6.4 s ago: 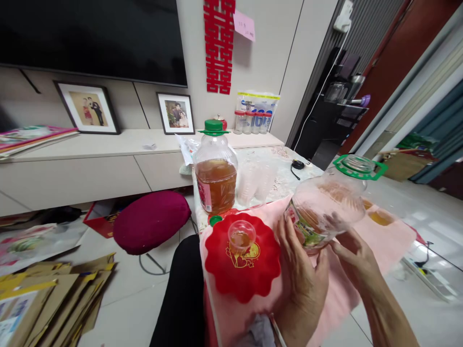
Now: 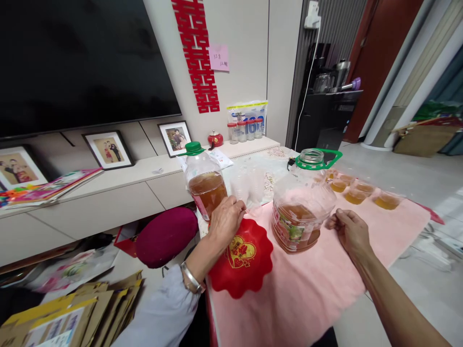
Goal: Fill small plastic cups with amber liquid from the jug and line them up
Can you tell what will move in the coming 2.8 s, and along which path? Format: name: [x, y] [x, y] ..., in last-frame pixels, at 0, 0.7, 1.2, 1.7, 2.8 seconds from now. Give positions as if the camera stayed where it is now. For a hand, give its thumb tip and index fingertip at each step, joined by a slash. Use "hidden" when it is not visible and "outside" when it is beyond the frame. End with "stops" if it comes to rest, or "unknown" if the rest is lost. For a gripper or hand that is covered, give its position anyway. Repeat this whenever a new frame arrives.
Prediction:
open clear jug with green handle: [302, 205] [302, 205] [302, 205] [302, 205] [309, 197]
left hand: [242, 209]/[242, 212] [219, 238]/[223, 241] [252, 301]/[247, 286] [246, 294]/[248, 279] [320, 244]/[274, 212]
right hand: [337, 207]/[333, 209] [338, 206]/[334, 209] [338, 207]/[335, 211] [339, 207]/[335, 210] [329, 221]/[317, 202]

